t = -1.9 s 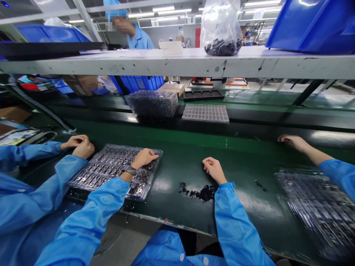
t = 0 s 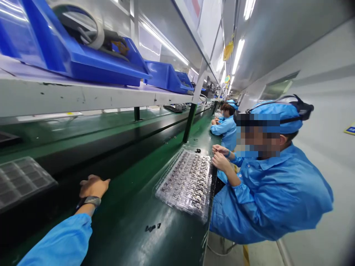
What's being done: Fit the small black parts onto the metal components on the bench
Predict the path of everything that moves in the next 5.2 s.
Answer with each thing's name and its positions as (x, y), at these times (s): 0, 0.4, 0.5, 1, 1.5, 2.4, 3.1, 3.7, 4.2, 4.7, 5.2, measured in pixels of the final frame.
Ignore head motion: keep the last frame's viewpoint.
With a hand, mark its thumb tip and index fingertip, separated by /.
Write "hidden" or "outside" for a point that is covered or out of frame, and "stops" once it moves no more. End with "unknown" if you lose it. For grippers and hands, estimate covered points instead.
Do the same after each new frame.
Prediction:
small silver metal component: hidden (60, 201) outside hidden outside outside outside hidden hidden hidden hidden
left hand: (117, 176)/(105, 179) (63, 213)/(54, 203) outside unknown

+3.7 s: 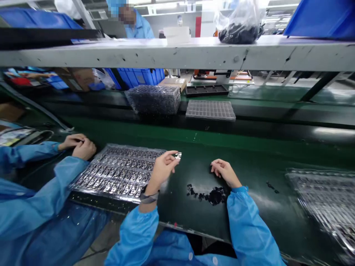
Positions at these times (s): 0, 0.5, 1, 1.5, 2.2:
small silver metal component: (178, 155) (154, 152) (156, 154) (159, 151) hidden
left hand: (179, 159)/(177, 153) (158, 155)/(155, 153) (159, 156)/(155, 153) (161, 153)/(157, 152) (215, 153)/(212, 154)
right hand: (212, 162)/(213, 166) (213, 162)/(214, 165) (213, 162)/(213, 165) (210, 167)/(211, 168) (206, 194)/(207, 191)

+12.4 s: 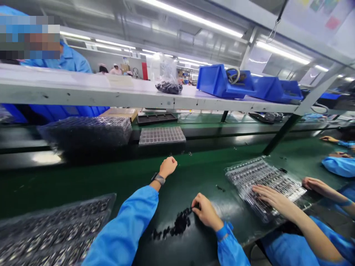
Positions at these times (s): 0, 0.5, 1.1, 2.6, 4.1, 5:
small silver metal component: hidden hidden (158, 173) (166, 187) (167, 188) (146, 185)
small black plastic part: hidden hidden (176, 182) (168, 187) (168, 186) hidden
right hand: (196, 211)/(193, 208) (195, 214)/(191, 209) (178, 180)/(181, 180) (167, 186)/(170, 188) (168, 185)/(172, 181) (169, 184)/(170, 188)

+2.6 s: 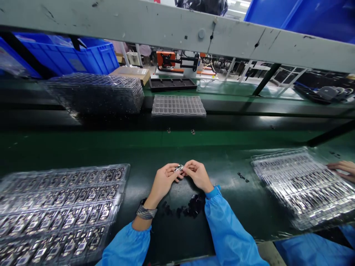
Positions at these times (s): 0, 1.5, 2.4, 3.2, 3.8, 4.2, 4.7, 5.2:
small silver metal component: (180, 168) (181, 169) (157, 167) (97, 181) (100, 169) hidden hidden hidden
left hand: (182, 171)/(179, 167) (186, 173)/(181, 167) (160, 172)/(156, 165) (103, 178)/(99, 179) (107, 167)/(100, 173) (157, 148)/(153, 151) unknown
right hand: (182, 169)/(184, 169) (183, 167)/(187, 162) (184, 166)/(185, 169) (183, 167)/(184, 170) (180, 174)/(182, 176) (176, 203)/(177, 197) (193, 187)/(194, 185) unknown

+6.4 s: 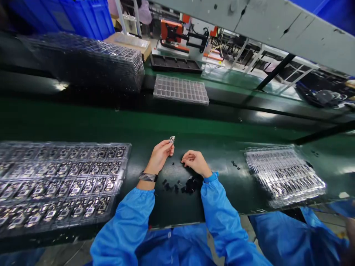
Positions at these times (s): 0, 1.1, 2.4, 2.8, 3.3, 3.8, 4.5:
small silver metal component: (172, 140) (160, 141) (158, 145) (158, 144) (161, 144) (189, 151) (189, 151)
small black plastic part: (183, 163) (178, 160) (183, 156) (183, 155) (185, 155) (189, 151) (188, 151)
left hand: (172, 144)/(172, 143) (168, 144)/(169, 139) (170, 144)/(170, 140) (169, 145)/(170, 140) (170, 145)/(170, 139) (185, 154)/(185, 148) (186, 154)/(186, 148)
right hand: (181, 161)/(183, 160) (179, 161)/(178, 161) (185, 157)/(184, 155) (185, 156)/(184, 155) (185, 154)/(186, 153) (190, 151)/(193, 150) (189, 152)/(190, 151)

